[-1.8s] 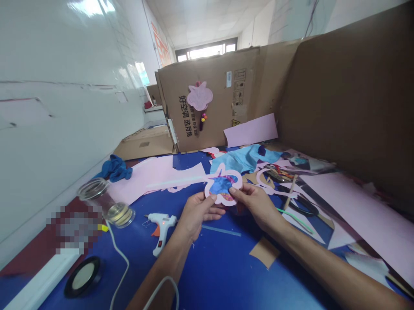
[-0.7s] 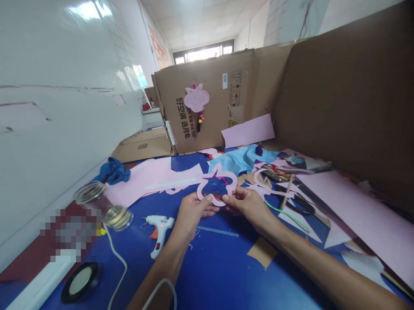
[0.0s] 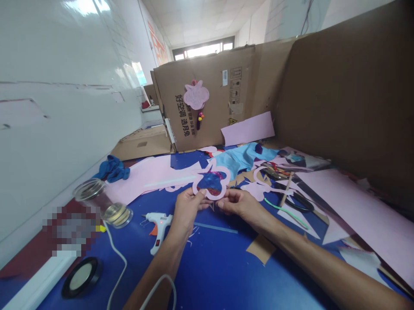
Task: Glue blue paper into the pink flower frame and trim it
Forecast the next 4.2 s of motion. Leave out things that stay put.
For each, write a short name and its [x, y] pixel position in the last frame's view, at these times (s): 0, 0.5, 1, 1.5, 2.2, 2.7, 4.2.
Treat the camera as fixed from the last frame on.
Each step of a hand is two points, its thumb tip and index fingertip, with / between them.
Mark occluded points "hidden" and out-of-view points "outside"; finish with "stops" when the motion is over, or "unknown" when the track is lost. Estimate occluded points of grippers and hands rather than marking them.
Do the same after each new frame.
left hand: [209, 188]/[208, 192] [210, 189]/[210, 192] [207, 188]/[208, 191] [205, 187]/[204, 194] [212, 192]/[207, 182] [204, 189]/[200, 180] [211, 195]/[204, 181]
right hand: [216, 203]/[214, 200] [216, 198]/[218, 203] [216, 199]/[219, 205] [219, 195]/[223, 199] [225, 184]/[227, 193] [226, 186]/[229, 177] [221, 193]/[221, 184]

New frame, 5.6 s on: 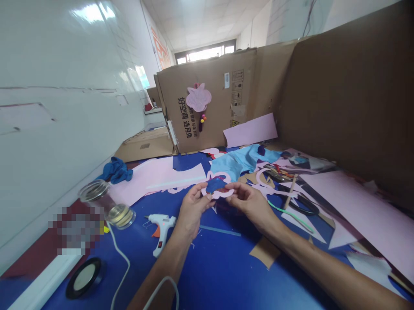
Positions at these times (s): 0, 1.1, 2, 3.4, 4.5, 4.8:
pink flower frame: [217, 185] [199, 183] [193, 181] [207, 187] [209, 191] [210, 191]
dark-handled scissors: hidden [234, 187] [248, 184] stops
left hand: [215, 194]/[208, 185] [193, 191]/[192, 183] [191, 191]/[188, 183] [205, 197]/[202, 188] [207, 206]/[213, 195] [209, 204]/[211, 199]
right hand: [224, 197]/[226, 189] [234, 206]/[231, 209] [218, 205]/[212, 195] [213, 195]/[211, 183] [213, 201]/[210, 195] [214, 201]/[209, 193]

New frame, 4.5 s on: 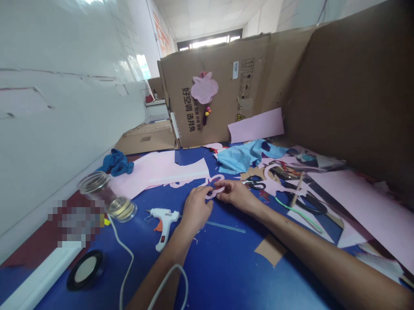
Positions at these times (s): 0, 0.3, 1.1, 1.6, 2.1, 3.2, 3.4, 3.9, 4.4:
pink flower frame: [214, 186] [214, 186] [216, 186] [215, 186] [215, 186] [199, 192] stops
white hot glue gun: [164, 221] [164, 221] [164, 221] [164, 221] [164, 221] [142, 221] [164, 223] [193, 190] [220, 177]
left hand: [210, 202]/[217, 190] [212, 199]/[214, 194] [210, 196]/[215, 196] [210, 196]/[216, 197] [210, 196]/[215, 197] [177, 172]/[182, 166] [168, 172]/[172, 167] [164, 193]/[165, 190] [215, 190]/[217, 189]
right hand: [217, 197]/[213, 190] [217, 197]/[213, 189] [221, 197]/[214, 189] [223, 195]/[219, 191] [222, 195]/[217, 195] [168, 235]/[163, 248] [157, 248]/[156, 256] [193, 209]/[196, 220] [219, 198]/[218, 200]

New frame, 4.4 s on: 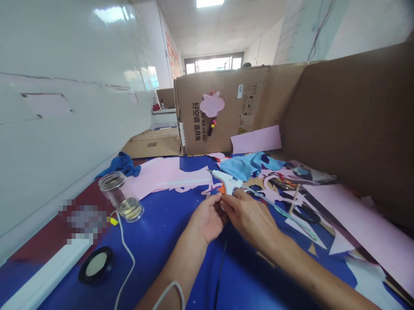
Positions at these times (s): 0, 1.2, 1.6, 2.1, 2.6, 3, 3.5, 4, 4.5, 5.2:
pink flower frame: [213, 189] [220, 192] [222, 191] [223, 190] [222, 191] [222, 192] [219, 194] stops
white hot glue gun: [228, 183] [255, 192] [253, 203] [249, 205] [246, 206] [241, 204] [254, 203] [240, 204] stops
left hand: [221, 194]/[223, 194] [214, 195]/[213, 192] [215, 205]/[222, 200] [214, 202]/[221, 202] stops
right hand: [226, 202]/[224, 205] [251, 190]/[248, 197] [247, 197]/[246, 211] [243, 201]/[244, 214] [240, 203]/[242, 215] [235, 203]/[239, 216] [246, 203]/[249, 217] [232, 203]/[236, 215] stops

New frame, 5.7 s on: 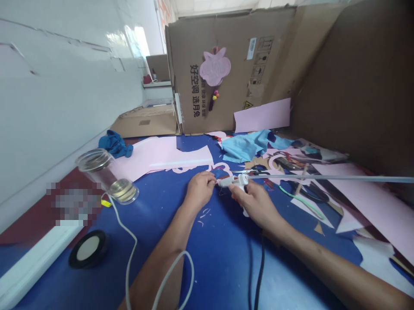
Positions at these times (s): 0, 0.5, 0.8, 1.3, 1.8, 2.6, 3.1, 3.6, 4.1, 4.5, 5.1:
white hot glue gun: [237, 183] [240, 182] [242, 182] [238, 182] [240, 182] [253, 183] [260, 179] [264, 177] [267, 176] stops
left hand: [212, 181]/[219, 183] [209, 183]/[218, 183] [209, 182]/[218, 183] [209, 183]/[219, 183] [210, 183]/[219, 183] [209, 183]/[219, 183] [208, 184]/[219, 185] [213, 182]/[221, 175] [228, 194]/[226, 178] [228, 194]/[227, 177] [223, 197]/[216, 179]
right hand: [232, 184]/[236, 195] [233, 184]/[237, 195] [236, 183]/[241, 195] [232, 184]/[238, 197] [234, 184]/[238, 195] [244, 182]/[246, 198] [253, 175]/[252, 190] [257, 172]/[256, 187] [260, 170]/[259, 186] stops

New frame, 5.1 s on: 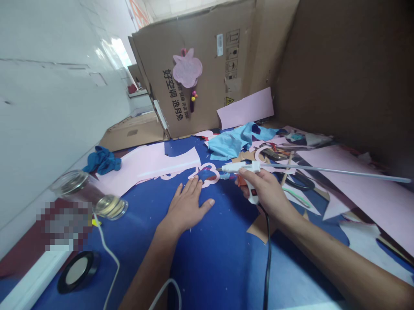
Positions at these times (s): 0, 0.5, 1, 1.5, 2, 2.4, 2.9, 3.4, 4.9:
pink flower frame: [205, 175] [204, 175] [204, 174] [203, 174] [201, 174] [201, 175] [201, 175] [200, 176] [196, 179]
white hot glue gun: [246, 172] [247, 172] [247, 172] [246, 172] [246, 172] [246, 172] [246, 171] [245, 172] [218, 200]
left hand: [211, 200]/[204, 181] [214, 201]/[205, 180] [223, 206]/[215, 181] [225, 208]/[215, 183] [225, 209]/[211, 183] [216, 201]/[202, 180] [221, 203]/[210, 180] [222, 204]/[214, 179] [168, 173]/[170, 169]
right hand: [239, 169]/[240, 184] [239, 168]/[240, 183] [239, 167]/[240, 183] [239, 168]/[239, 183] [238, 168]/[239, 184] [238, 168]/[240, 184] [238, 168]/[239, 184] [237, 168]/[239, 184] [216, 205]/[213, 198]

